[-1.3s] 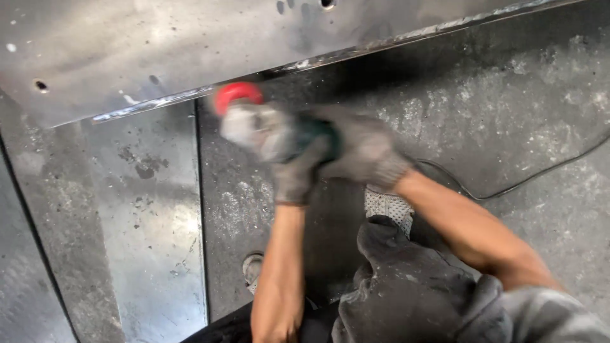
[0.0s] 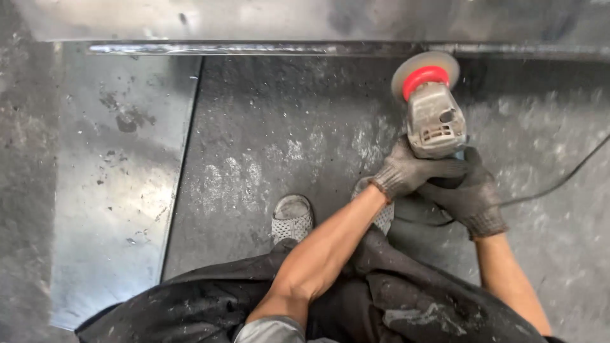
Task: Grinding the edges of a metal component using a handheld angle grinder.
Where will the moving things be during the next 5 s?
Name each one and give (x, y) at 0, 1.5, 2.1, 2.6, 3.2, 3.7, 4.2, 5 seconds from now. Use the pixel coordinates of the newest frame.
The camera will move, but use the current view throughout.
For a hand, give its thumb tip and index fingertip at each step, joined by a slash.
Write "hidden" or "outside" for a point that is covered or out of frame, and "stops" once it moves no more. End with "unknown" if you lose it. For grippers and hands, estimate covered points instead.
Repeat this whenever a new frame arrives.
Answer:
green angle grinder with red disc hub: (437, 133) (312, 114) (601, 196) outside (602, 184) outside outside (545, 136)
left hand: (458, 166)/(455, 137) (343, 136)/(337, 114) (609, 252)/outside outside outside outside outside (567, 162)/(556, 128)
right hand: (422, 189)/(454, 153) (354, 160)/(362, 106) (504, 269)/(552, 256) unknown

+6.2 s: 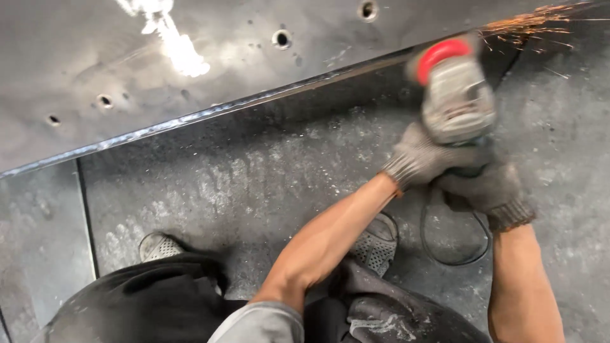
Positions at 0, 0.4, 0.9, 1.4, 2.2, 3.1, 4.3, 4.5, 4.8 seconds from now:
green angle grinder with red disc hub: (459, 114) (285, 153) (233, 160) (224, 159) (233, 153) (274, 139) (265, 152) (274, 153) (269, 149)
left hand: (475, 161)/(465, 132) (320, 176)/(310, 146) (262, 171)/(254, 151) (259, 171)/(248, 149) (267, 160)/(261, 142) (315, 155)/(308, 135) (298, 174)/(288, 150) (309, 172)/(299, 147) (309, 164)/(302, 147)
right hand: (438, 176)/(448, 153) (316, 197)/(322, 156) (267, 201)/(275, 160) (263, 203)/(271, 162) (267, 198)/(276, 148) (310, 189)/(322, 147) (288, 203)/(297, 153) (302, 201)/(310, 149) (302, 195)/(311, 149)

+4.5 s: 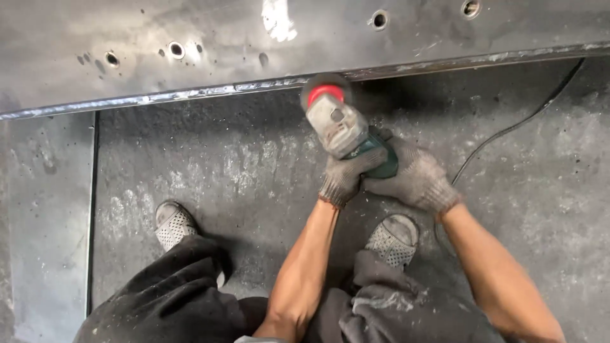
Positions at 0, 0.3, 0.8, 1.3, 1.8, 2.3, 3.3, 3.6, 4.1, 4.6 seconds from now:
green angle grinder with red disc hub: (347, 133) (339, 129) (353, 131) (371, 130) (392, 125) (401, 128) (413, 129) (420, 126) (422, 113) (415, 125)
left hand: (383, 157)/(374, 131) (379, 150)/(372, 133) (386, 157)/(373, 135) (411, 151)/(400, 128) (432, 158)/(424, 131) (444, 153)/(433, 127) (454, 159)/(441, 132) (459, 159)/(451, 133) (453, 157)/(444, 129) (455, 154)/(444, 128)
right hand: (369, 185)/(381, 136) (368, 179)/(379, 136) (371, 186)/(382, 142) (391, 183)/(401, 138) (406, 184)/(418, 125) (416, 186)/(428, 142) (425, 187)/(436, 150) (431, 183)/(446, 139) (435, 176)/(450, 134) (424, 185)/(438, 145)

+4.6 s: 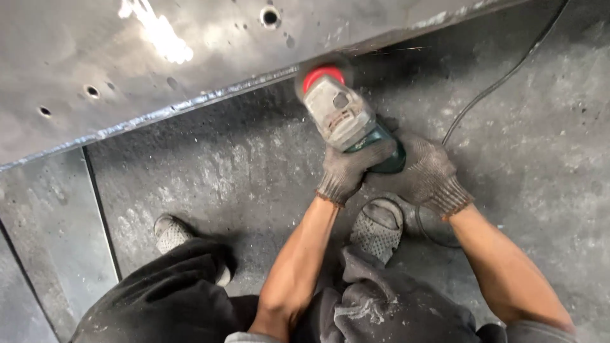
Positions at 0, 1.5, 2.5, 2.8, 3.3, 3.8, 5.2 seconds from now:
green angle grinder with red disc hub: (347, 122) (392, 114) (429, 105) (427, 102) (442, 106) (453, 99) (470, 91)
left hand: (389, 152)/(378, 121) (433, 152)/(418, 121) (458, 152)/(443, 117) (463, 146)/(448, 114) (478, 151)/(464, 117) (484, 154)/(473, 118) (507, 142)/(495, 111)
right hand: (367, 186)/(384, 136) (413, 170)/(429, 113) (433, 175)/(456, 117) (424, 171)/(454, 117) (432, 172)/(460, 125) (433, 168)/(473, 120) (431, 157)/(456, 141)

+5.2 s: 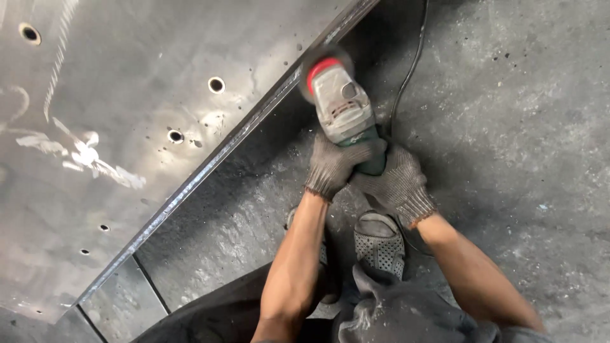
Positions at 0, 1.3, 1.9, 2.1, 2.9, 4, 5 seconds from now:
green angle grinder with red disc hub: (345, 114) (343, 194) (295, 152) (312, 139) outside (375, 90) outside
left hand: (380, 147)/(369, 121) (306, 256)/(325, 211) (283, 205)/(288, 179) (308, 205)/(302, 155) (530, 101)/(475, 44) (422, 119)/(433, 105) (467, 16)/outside
right hand: (350, 175)/(371, 150) (309, 243)/(325, 233) (279, 164)/(283, 157) (287, 161)/(292, 151) (475, 65)/(483, 0) (348, 141)/(346, 77) (393, 11)/outside

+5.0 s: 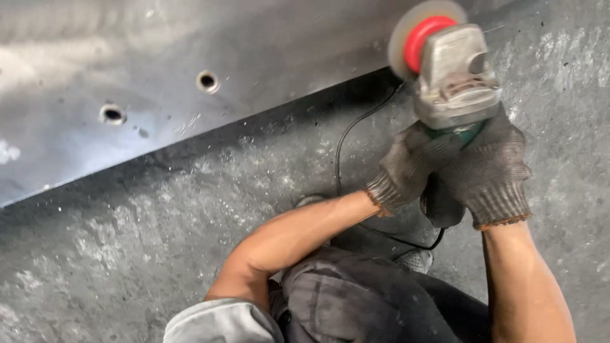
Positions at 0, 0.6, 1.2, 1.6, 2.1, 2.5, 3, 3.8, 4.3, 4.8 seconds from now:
green angle grinder with red disc hub: (456, 97) (428, 105) (396, 148) (442, 94) (437, 80) (441, 73) (474, 70) (484, 127) (481, 73) (489, 59)
left hand: (444, 144)/(446, 126) (411, 164)/(412, 162) (401, 182)/(403, 185) (430, 150)/(428, 151) (433, 149)/(449, 125) (426, 145)/(435, 125) (439, 144)/(444, 134) (474, 168)/(470, 167) (469, 113)/(480, 108) (471, 100)/(485, 90)
right hand: (423, 130)/(458, 93) (414, 135)/(452, 94) (417, 171)/(442, 127) (445, 132)/(476, 91) (443, 116)/(490, 70) (433, 119)/(476, 67) (449, 116)/(487, 73) (470, 152)/(507, 114) (479, 108)/(523, 77) (478, 97)/(535, 54)

